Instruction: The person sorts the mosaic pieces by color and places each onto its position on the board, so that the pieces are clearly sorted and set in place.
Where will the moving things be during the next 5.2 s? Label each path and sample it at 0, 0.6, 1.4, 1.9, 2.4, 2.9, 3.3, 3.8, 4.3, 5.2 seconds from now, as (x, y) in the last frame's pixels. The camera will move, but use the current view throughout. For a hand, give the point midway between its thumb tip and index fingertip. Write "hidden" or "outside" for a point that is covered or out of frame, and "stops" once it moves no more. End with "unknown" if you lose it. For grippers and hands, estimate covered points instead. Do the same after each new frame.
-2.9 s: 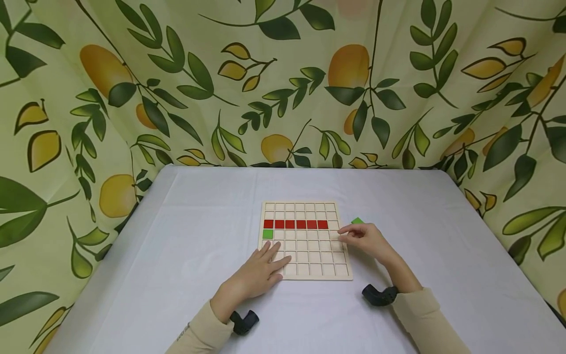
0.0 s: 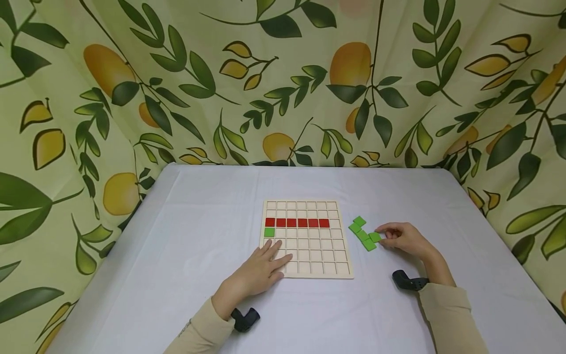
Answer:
green square tile: (375, 237) (375, 236) (368, 230) (359, 229) (350, 233) (342, 237) (336, 240) (329, 241) (322, 240) (309, 238)
right hand: (383, 241) (384, 240) (377, 233) (368, 233) (358, 237) (350, 242) (344, 244) (337, 245) (330, 245) (315, 243)

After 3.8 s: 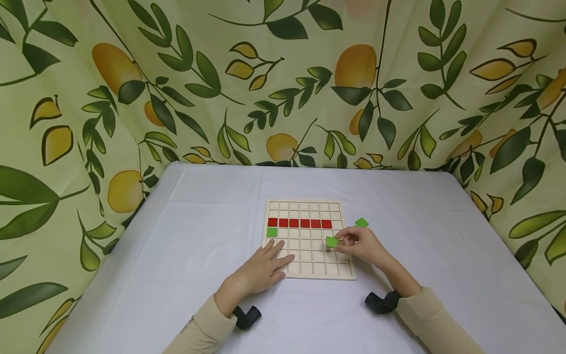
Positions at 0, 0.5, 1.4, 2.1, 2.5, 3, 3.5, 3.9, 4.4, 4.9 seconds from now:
green square tile: (332, 242) (325, 241) (312, 239) (302, 235) (296, 234) (290, 232) (287, 232) stops
right hand: (339, 247) (332, 246) (318, 244) (307, 239) (301, 237) (295, 236) (290, 235) stops

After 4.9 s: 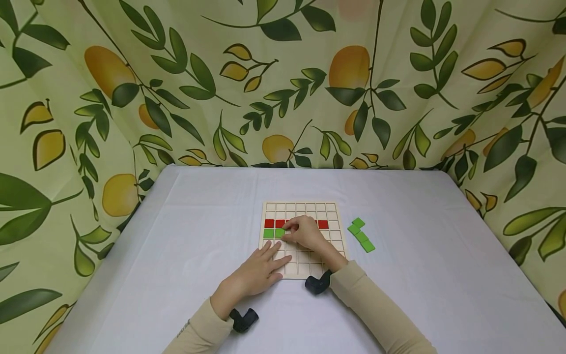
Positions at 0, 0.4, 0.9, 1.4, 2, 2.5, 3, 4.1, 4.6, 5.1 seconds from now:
right hand: (284, 236) (284, 235) (285, 236) (291, 238) (304, 240) (314, 239) (323, 235) (345, 228) (354, 225) (361, 223)

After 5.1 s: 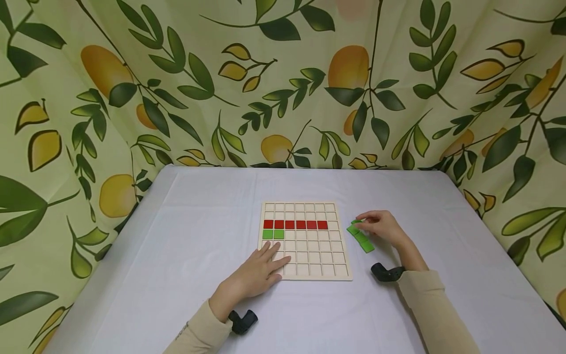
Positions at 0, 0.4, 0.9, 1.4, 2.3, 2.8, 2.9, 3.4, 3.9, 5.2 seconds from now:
green square tile: (356, 222) (356, 222) (356, 222) (357, 223) (359, 222) (358, 225) (357, 226) (348, 229) (340, 232) (322, 235)
right hand: (361, 223) (363, 222) (364, 224) (365, 224) (367, 225) (367, 227) (366, 228) (356, 232) (348, 235) (328, 238)

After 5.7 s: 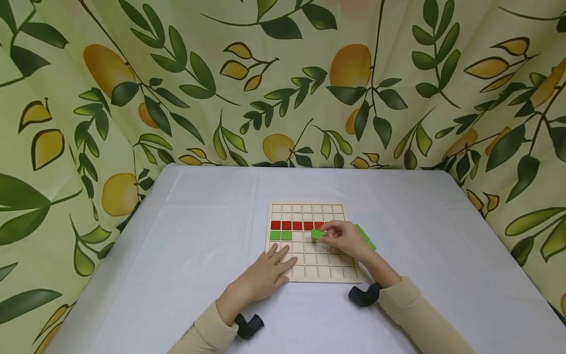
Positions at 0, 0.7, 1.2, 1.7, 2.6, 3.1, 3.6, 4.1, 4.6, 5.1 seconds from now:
green square tile: (317, 234) (309, 235) (303, 236) (300, 236) stops
right hand: (323, 238) (315, 240) (309, 240) (305, 238) (303, 236) (303, 236) (303, 236) (303, 237) (307, 239) (312, 240)

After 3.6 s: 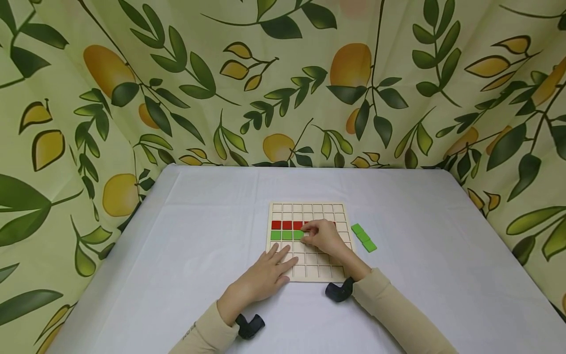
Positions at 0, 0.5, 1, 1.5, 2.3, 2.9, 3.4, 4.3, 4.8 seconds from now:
right hand: (303, 236) (304, 237) (307, 239) (313, 240) (328, 240) (340, 243) (353, 243) (371, 244) (374, 247)

